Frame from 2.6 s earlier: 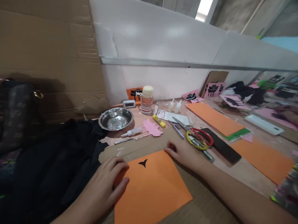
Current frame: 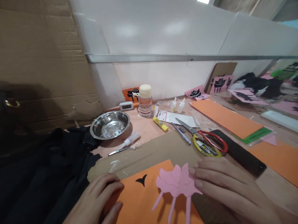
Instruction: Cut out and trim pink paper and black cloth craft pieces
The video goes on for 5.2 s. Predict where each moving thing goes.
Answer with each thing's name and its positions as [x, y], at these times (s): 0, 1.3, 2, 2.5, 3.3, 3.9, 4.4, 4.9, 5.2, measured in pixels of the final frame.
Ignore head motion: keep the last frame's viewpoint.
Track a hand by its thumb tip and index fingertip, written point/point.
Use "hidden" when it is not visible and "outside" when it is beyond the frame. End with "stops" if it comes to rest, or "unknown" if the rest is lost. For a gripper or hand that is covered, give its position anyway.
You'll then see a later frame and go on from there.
pink paper flower cutout: [177, 184] [116, 196] [116, 160] [110, 162] [102, 162] [155, 197] [126, 158] [122, 154] [128, 157]
scissors with red and yellow handles: [201, 136] [201, 136] [201, 136] [194, 137] [201, 162] [203, 194] [199, 207] outside outside
right hand: [215, 195]/[194, 186] outside [194, 139]/[194, 133] [194, 140]/[194, 134] [188, 159]/[175, 146] [172, 184]/[170, 162] [189, 201]/[167, 181] outside/[154, 207] outside/[157, 216]

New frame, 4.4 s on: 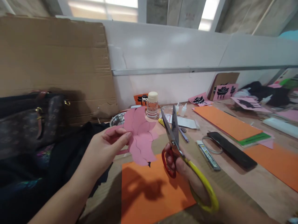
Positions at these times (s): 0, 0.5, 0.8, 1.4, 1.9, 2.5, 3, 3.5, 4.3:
pink paper flower cutout: [141, 136] [139, 132] [142, 135] [144, 135] [146, 137] [145, 138] [146, 137] [145, 136] [141, 135]
scissors with red and yellow handles: [179, 154] [168, 174] [170, 176] [172, 174] [172, 174] [176, 172] [176, 168] [175, 167] [179, 161]
left hand: [135, 134]/[129, 136] [131, 132]/[128, 137] [133, 133]/[130, 140] [136, 137]/[132, 140] [137, 138]/[133, 141] [139, 138]/[135, 143] [140, 139]/[136, 146] [139, 137]/[134, 146] [130, 131]/[129, 137]
right hand: [176, 156]/[166, 154] [166, 179]/[157, 168] [165, 178]/[159, 170] [161, 174]/[160, 170] [163, 172]/[160, 167] [162, 171]/[154, 159] [164, 170]/[157, 163] [164, 171]/[157, 166] [171, 164]/[163, 158]

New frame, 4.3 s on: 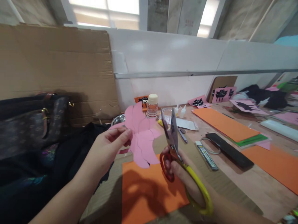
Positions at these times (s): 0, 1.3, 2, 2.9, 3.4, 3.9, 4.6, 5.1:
pink paper flower cutout: [142, 134] [151, 150] [149, 147] [137, 202] [158, 186] [151, 208] [158, 203] [159, 203]
scissors with red and yellow handles: [177, 157] [186, 148] [174, 138] [177, 139] stops
purple pen: [183, 136] hidden hidden hidden hidden hidden hidden [179, 122]
left hand: [132, 130]/[130, 136] [134, 157]/[141, 162] [141, 135]/[141, 139] [147, 164]/[151, 164] [153, 172]/[153, 168] unknown
right hand: [170, 161]/[163, 156] [171, 149]/[174, 140] [175, 147]/[169, 134] [155, 174]/[146, 155] [161, 169]/[150, 157] [159, 192]/[161, 189] [171, 126]/[172, 122] [176, 117]/[172, 115]

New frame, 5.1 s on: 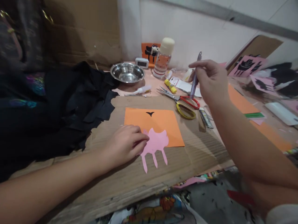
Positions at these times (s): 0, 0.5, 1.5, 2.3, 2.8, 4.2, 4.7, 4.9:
purple pen: [195, 80] [179, 118] [179, 124] [178, 120] [175, 123] [169, 131] stops
left hand: [145, 141]/[149, 142] [145, 142]/[148, 142] [144, 141]/[148, 142] [142, 143]/[141, 146] [141, 143]/[142, 145] [135, 146]/[141, 144] [134, 148]/[140, 148] [134, 148]/[140, 147]
right hand: [196, 70]/[190, 68] [157, 114]/[160, 124] [153, 125]/[161, 128] [153, 122]/[161, 125] [151, 124]/[160, 128] [147, 130]/[155, 132] stops

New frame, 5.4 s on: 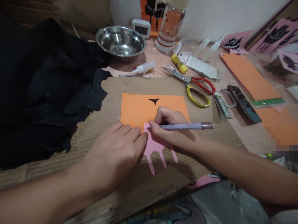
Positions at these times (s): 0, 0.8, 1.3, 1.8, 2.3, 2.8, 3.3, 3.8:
pink paper flower cutout: [157, 142] [164, 139] [167, 129] [182, 77] [186, 96] [168, 82] [166, 68] [170, 90]
scissors with red and yellow handles: [192, 84] [192, 84] [192, 84] [192, 84] [192, 84] [192, 84] [194, 82] [246, 88]
purple pen: [182, 126] [197, 81] [220, 76] [221, 80] stops
left hand: [137, 145]/[143, 143] [144, 136]/[147, 140] [142, 126]/[142, 120] [170, 122]/[183, 120] [181, 75]/[154, 36] [171, 68]/[157, 81] [166, 52]/[156, 69] [174, 77]/[162, 89]
right hand: [150, 123]/[160, 126] [198, 84]/[193, 83] [221, 79]/[220, 79] unknown

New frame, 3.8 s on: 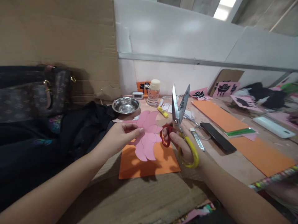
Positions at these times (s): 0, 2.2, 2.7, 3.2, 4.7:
pink paper flower cutout: [147, 135] [128, 113] [137, 119] [141, 124] [142, 125]
scissors with red and yellow handles: [179, 132] [159, 162] [161, 160] hidden [161, 160]
left hand: [147, 130]/[144, 134] [115, 105]/[113, 111] [127, 114]/[124, 119] [133, 119]/[133, 121] [133, 120]/[134, 121]
right hand: [170, 131]/[166, 129] [153, 178]/[149, 163] [155, 170]/[151, 165] unknown

